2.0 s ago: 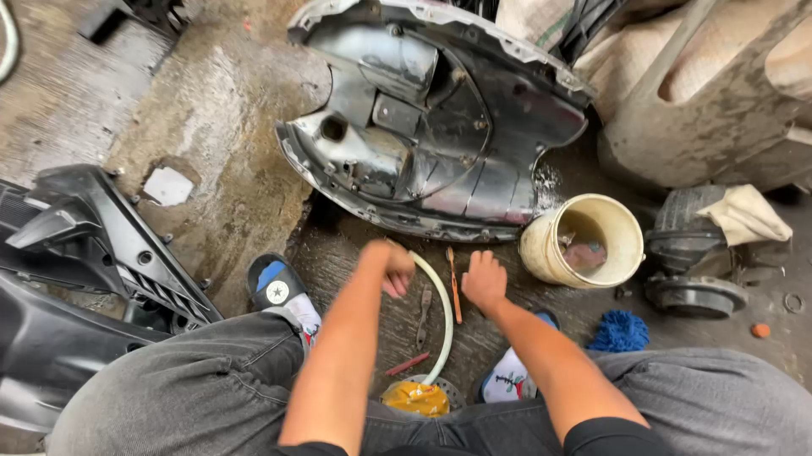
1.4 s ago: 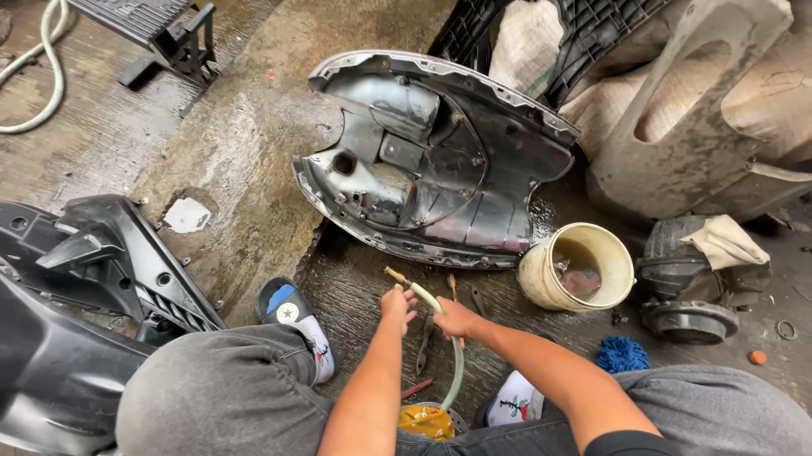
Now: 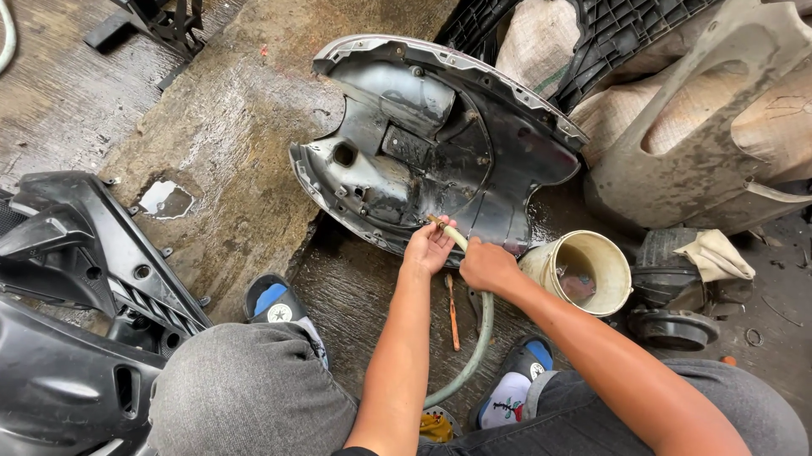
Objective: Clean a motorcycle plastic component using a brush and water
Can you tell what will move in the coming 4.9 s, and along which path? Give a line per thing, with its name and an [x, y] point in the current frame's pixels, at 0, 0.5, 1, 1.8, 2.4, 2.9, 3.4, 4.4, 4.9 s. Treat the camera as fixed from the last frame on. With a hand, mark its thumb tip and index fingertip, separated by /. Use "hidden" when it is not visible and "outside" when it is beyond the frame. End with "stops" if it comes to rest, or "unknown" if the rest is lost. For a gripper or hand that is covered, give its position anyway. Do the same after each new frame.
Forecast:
pale green hose with brass nozzle: [487, 314] [486, 315] [478, 308] [440, 300] [376, 263] [413, 307] [467, 335] [508, 338] [506, 323]
left hand: [435, 222]/[440, 216] [437, 216]/[439, 221] [439, 211]/[442, 211] [349, 238]/[344, 233] [320, 243]/[319, 240] [341, 246]/[338, 238] [382, 252]/[384, 247] [446, 265]/[454, 262] [452, 251]/[455, 243]
right hand: [465, 260]/[479, 257] [472, 265]/[480, 246] [464, 250]/[457, 245] [414, 239]/[409, 228] [331, 208]/[329, 201] [373, 252]/[369, 246] [443, 277]/[439, 268] [515, 275]/[516, 269] [530, 267]/[534, 262]

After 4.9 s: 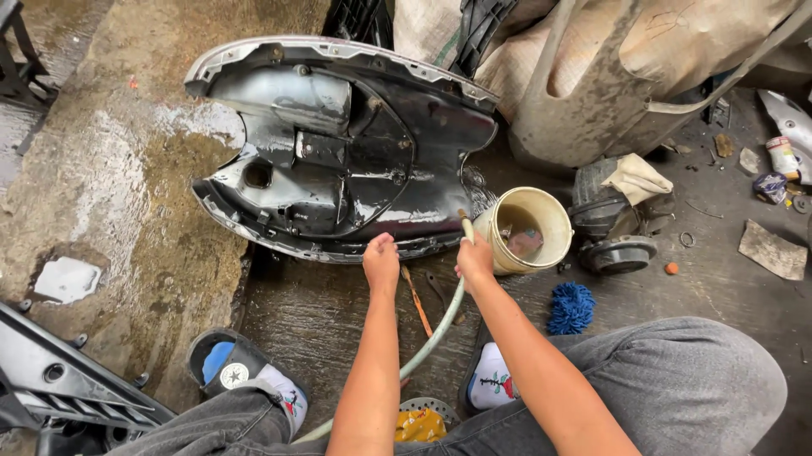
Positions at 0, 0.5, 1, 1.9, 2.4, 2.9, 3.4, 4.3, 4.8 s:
pale green hose with brass nozzle: [455, 301] [448, 280] [429, 271] [323, 256] [314, 275] [298, 269] [286, 259] [431, 264] [449, 297]
left hand: [388, 245]/[390, 236] [397, 243]/[398, 233] [385, 238]/[386, 230] [292, 215]/[292, 205] [268, 224]/[269, 217] [262, 228]/[263, 220] [242, 228]/[241, 221] [290, 225]/[290, 217] [340, 231]/[341, 225]
right hand: [465, 240]/[469, 234] [467, 218]/[477, 207] [444, 205]/[450, 187] [289, 176]/[299, 149] [287, 193]/[301, 169] [268, 196]/[279, 170] [254, 185]/[266, 158] [456, 186]/[469, 171] [433, 232]/[434, 217]

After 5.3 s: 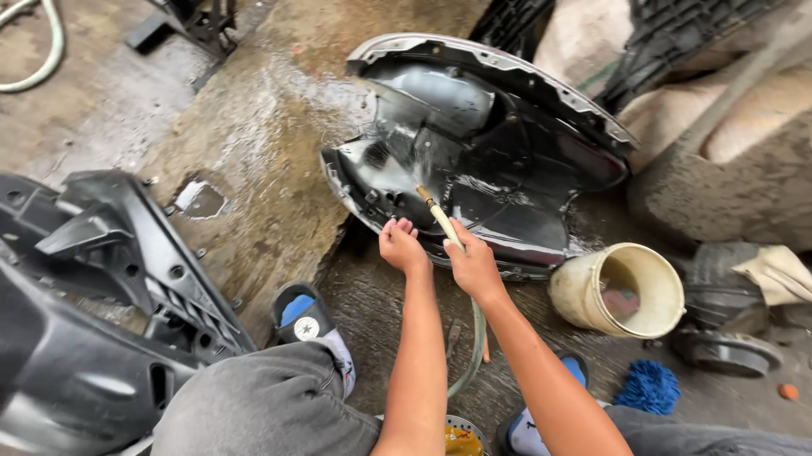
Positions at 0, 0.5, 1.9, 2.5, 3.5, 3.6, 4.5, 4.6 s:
pale green hose with brass nozzle: [478, 317] [501, 357] [516, 366] [508, 362] [472, 337] stops
dark-handled paintbrush: hidden hidden hidden hidden [578, 255] [641, 244] [686, 262] [643, 220]
left hand: [396, 226]/[393, 219] [426, 256]/[428, 251] [491, 239]/[500, 244] [491, 267]/[496, 268] [395, 266]/[379, 260] [395, 253]/[376, 243] [410, 215]/[419, 195] [411, 212]/[419, 192]
right hand: [447, 241]/[450, 219] [477, 290]/[478, 272] [514, 300]/[514, 282] [523, 315]/[509, 319] [575, 263]/[567, 260] [640, 244]/[632, 240] [683, 268]/[673, 261] [632, 234]/[625, 230]

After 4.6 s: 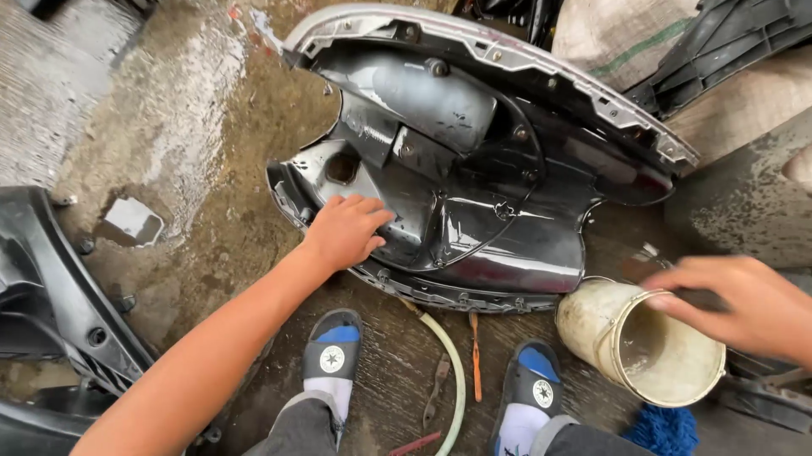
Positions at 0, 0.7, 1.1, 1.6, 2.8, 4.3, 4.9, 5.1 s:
dark-handled paintbrush: [679, 285] [447, 223] [451, 205] [458, 198] [447, 223] [432, 250] [437, 246] [440, 238]
right hand: [662, 306]/[652, 294] [445, 237]/[449, 228] [450, 215]/[454, 207] [456, 207]/[462, 199] [444, 233]/[448, 224] [427, 258]/[429, 251] [430, 256]/[437, 253] [435, 252]/[434, 249]

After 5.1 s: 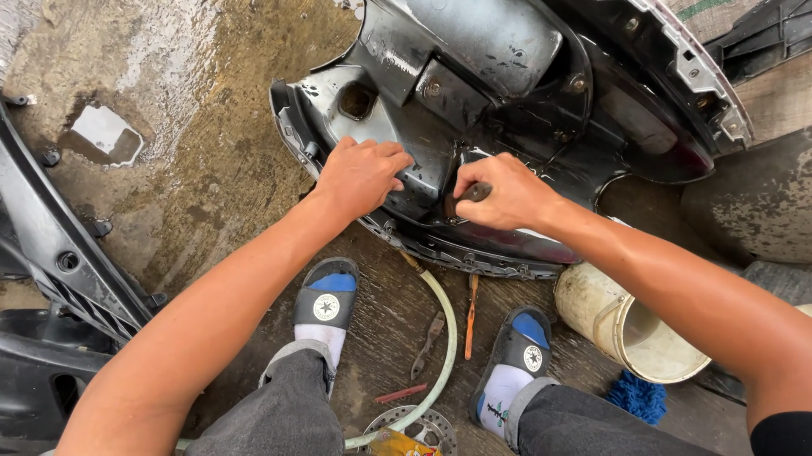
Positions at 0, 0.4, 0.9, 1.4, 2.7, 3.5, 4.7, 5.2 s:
dark-handled paintbrush: [467, 196] [468, 240] [473, 244] [500, 212] [486, 199] [442, 309] [432, 313] [432, 313]
orange toothbrush: [471, 317] [471, 317] [471, 317] [471, 317] [471, 317] [471, 317] [487, 300] [730, 311]
left hand: [399, 184]/[401, 164] [397, 182]/[399, 164] [404, 207]/[414, 161] [405, 206]/[415, 161] [408, 205]/[417, 162] [404, 198]/[417, 154] [399, 194]/[416, 149] [410, 190]/[426, 147]
right hand: [460, 211]/[458, 207] [471, 246]/[462, 246] [477, 259]/[469, 253] [506, 222]/[497, 212] [482, 198]/[484, 201] [466, 315]/[447, 306] [469, 309]/[480, 308] [724, 333]/[717, 327]

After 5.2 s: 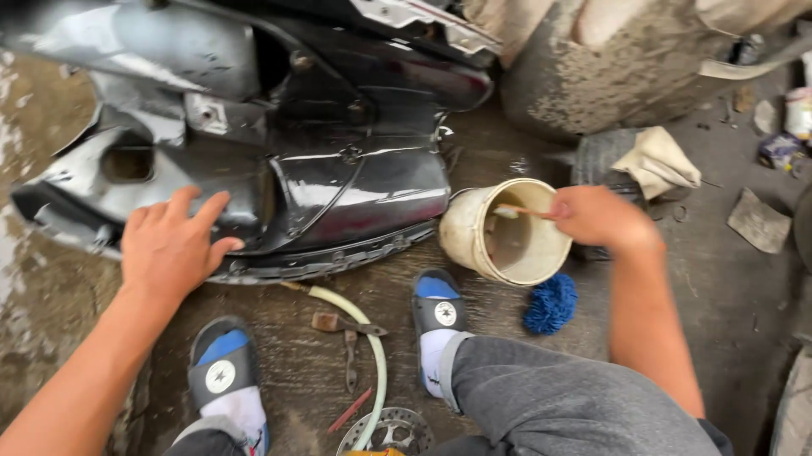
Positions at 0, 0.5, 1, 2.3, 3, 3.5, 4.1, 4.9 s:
orange toothbrush: [533, 213] [511, 215] [207, 247] [236, 233] [190, 249] [172, 267] [245, 253] [281, 226]
left hand: [231, 240]/[217, 194] [229, 247]/[217, 204] [233, 261]/[214, 211] stops
right hand: [567, 223]/[562, 220] [546, 222]/[542, 220] [333, 223]/[331, 218] [341, 207]/[338, 205] [304, 204]/[312, 207] [305, 215]/[318, 221] [351, 216]/[350, 213] [355, 203]/[353, 201]

